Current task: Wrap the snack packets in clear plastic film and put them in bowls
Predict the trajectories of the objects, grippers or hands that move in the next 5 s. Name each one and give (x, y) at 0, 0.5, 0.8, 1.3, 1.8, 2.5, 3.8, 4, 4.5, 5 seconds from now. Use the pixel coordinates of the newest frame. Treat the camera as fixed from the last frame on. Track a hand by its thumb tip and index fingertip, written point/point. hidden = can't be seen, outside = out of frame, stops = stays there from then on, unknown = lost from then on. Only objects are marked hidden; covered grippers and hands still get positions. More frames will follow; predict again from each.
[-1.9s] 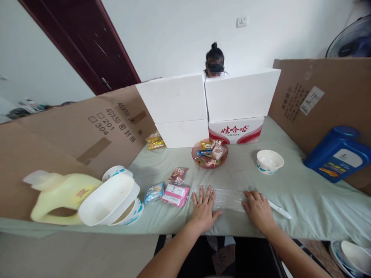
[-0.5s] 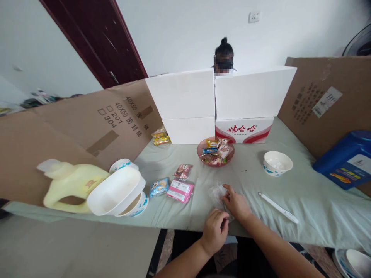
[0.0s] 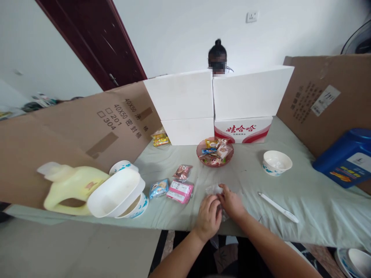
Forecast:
clear plastic film: (215, 193) (218, 198) (219, 199) (213, 200) (213, 202) (221, 203) hidden hidden hidden hidden
pink snack packet: (180, 192) (180, 192) (180, 192) (180, 192) (180, 192) (180, 192) (180, 192) (184, 190) (181, 184) (217, 197)
clear plastic film: (180, 192) (180, 192) (180, 192) (180, 192) (180, 192) (180, 192) (180, 192) (184, 190) (181, 183) (217, 197)
white pen-shaped cutter: (278, 208) (278, 208) (278, 208) (278, 208) (278, 208) (278, 208) (278, 208) (278, 208) (269, 200) (267, 200)
left hand: (218, 210)/(222, 203) (215, 207)/(217, 201) (213, 205)/(218, 199) (212, 202)/(207, 190) (214, 204)/(207, 190) (217, 212)/(218, 210) (210, 209)/(212, 207) (187, 195)/(188, 190) (180, 191)/(179, 177) (211, 195)/(208, 184)
right hand: (220, 194)/(218, 187) (224, 202)/(223, 195) (226, 220)/(222, 221) (218, 193)/(216, 195) (216, 197)/(217, 199) (226, 188)/(228, 195) unknown

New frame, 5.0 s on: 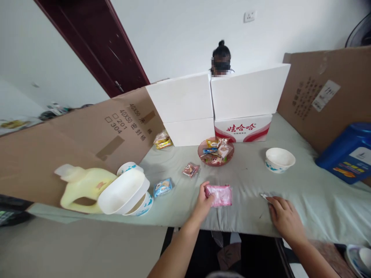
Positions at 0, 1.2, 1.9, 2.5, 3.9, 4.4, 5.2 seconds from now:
pink snack packet: (219, 195) (219, 191) (220, 199) (220, 199) (226, 206) (212, 145) (210, 147)
clear plastic film: (219, 195) (219, 192) (207, 198) (220, 202) (214, 190) (213, 204) (223, 207)
white pen-shaped cutter: (267, 198) hidden (287, 216) (280, 210) stops
left hand: (213, 194)/(209, 183) (221, 209)/(226, 201) (186, 198)/(184, 197) (198, 190)/(200, 190) (225, 209)/(221, 202) (209, 150)/(208, 143) (200, 252)/(209, 228)
right hand: (270, 206)/(266, 198) (226, 200)/(219, 199) (247, 200)/(244, 194) (247, 200)/(245, 200) (229, 216)/(231, 188) (229, 221)/(226, 199) (251, 231)/(242, 218)

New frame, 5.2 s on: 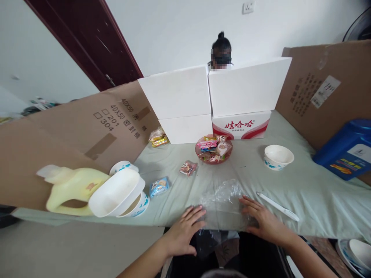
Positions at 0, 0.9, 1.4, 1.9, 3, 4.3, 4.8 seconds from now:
clear plastic film: (221, 205) (222, 198) (222, 198) (223, 199) (221, 197) (219, 169) (224, 208)
left hand: (199, 251)/(208, 227) (199, 199)/(200, 200) (200, 197)/(203, 190) (225, 215)/(229, 199) (209, 186)/(211, 185) (200, 180)/(202, 182) (196, 214)/(194, 217)
right hand: (250, 228)/(241, 215) (244, 190)/(242, 194) (243, 194)/(242, 186) (239, 191)/(238, 182) (235, 180)/(232, 176) (249, 180)/(244, 183) (258, 223)/(250, 223)

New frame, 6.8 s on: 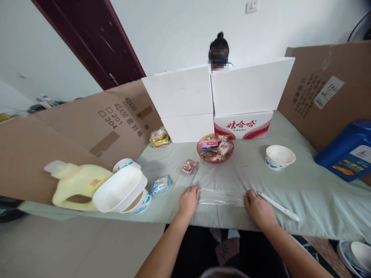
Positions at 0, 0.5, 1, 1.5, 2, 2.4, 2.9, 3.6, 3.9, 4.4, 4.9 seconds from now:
clear plastic film: (222, 198) (219, 195) (219, 193) (214, 189) (214, 188) (218, 193) (216, 193) (218, 194) (220, 195) (225, 203) (277, 152)
left hand: (198, 191)/(196, 192) (234, 215)/(232, 200) (231, 218)/(233, 207) (223, 214)/(227, 205) (219, 203)/(221, 199) (220, 207)/(219, 207) (213, 195)/(202, 186) (217, 203)/(216, 196) (216, 201)/(221, 202) (229, 207)/(226, 202) (223, 208)/(221, 207)
right hand: (247, 196)/(247, 198) (250, 199)/(252, 203) (229, 190)/(227, 189) (214, 187)/(213, 178) (219, 191)/(214, 179) (227, 187)/(227, 182) (222, 191)/(223, 192) (224, 206)/(219, 197) (222, 207)/(227, 205) (227, 196)/(228, 201) (281, 146)/(282, 147)

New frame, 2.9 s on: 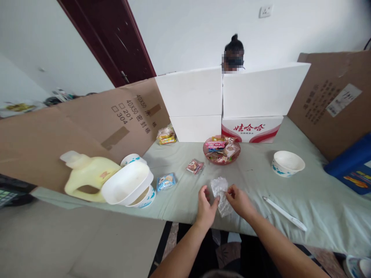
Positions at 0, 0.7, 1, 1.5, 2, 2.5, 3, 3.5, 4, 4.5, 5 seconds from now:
clear plastic film: (221, 195) (224, 196) (226, 196) (230, 206) (285, 158) hidden hidden hidden hidden hidden hidden
red-brown snack packet: (195, 167) (195, 167) (195, 167) (195, 167) (195, 167) (195, 167) (200, 167) (218, 194) (218, 192) (222, 195) (218, 196)
clear plastic film: (195, 167) (195, 167) (195, 167) (195, 167) (195, 167) (195, 167) (200, 167) (219, 194) (219, 192) (225, 195) (227, 193)
white pen-shaped cutter: (285, 213) (285, 213) (285, 213) (285, 213) (285, 213) (285, 213) (273, 206) (262, 206) (273, 212) (287, 219) (278, 214)
left hand: (217, 196)/(207, 186) (222, 205)/(221, 197) (222, 203)/(226, 203) (235, 209)/(231, 205) (227, 210)/(226, 209) (214, 194)/(217, 189) (203, 167)/(202, 162) (214, 193)/(211, 185) (217, 196)/(214, 187) (227, 213)/(229, 194) (214, 195)/(217, 195)
right hand: (227, 193)/(228, 195) (229, 208)/(224, 199) (228, 209)/(232, 208) (232, 198)/(233, 203) (290, 152)/(291, 153) (278, 156)/(281, 152) (270, 213)/(270, 205) (264, 208)/(258, 203) (228, 199)/(223, 197) (254, 203)/(251, 198) (234, 205)/(230, 199)

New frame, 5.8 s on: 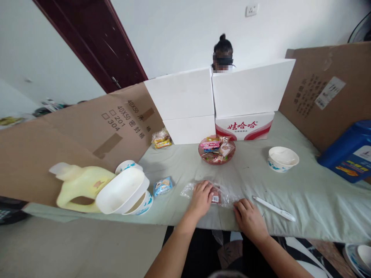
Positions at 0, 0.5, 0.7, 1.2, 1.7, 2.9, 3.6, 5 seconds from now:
red-brown snack packet: (214, 195) (213, 194) (211, 196) (211, 196) (212, 196) (225, 150) stops
clear plastic film: (221, 195) (222, 195) (222, 200) (211, 207) (215, 207) (219, 202) (222, 206) (226, 205)
left hand: (212, 192)/(216, 187) (212, 203)/(218, 203) (219, 227)/(225, 230) (193, 204)/(189, 196) (209, 205)/(213, 187) (190, 228)/(196, 225) (198, 209)/(199, 200) (231, 221)/(231, 200)
right hand: (236, 208)/(234, 209) (236, 205)/(235, 203) (236, 205)/(231, 201) (227, 215)/(225, 192) (227, 217)/(225, 194) (252, 234)/(240, 217) (250, 213)/(250, 214) (246, 193)/(245, 186)

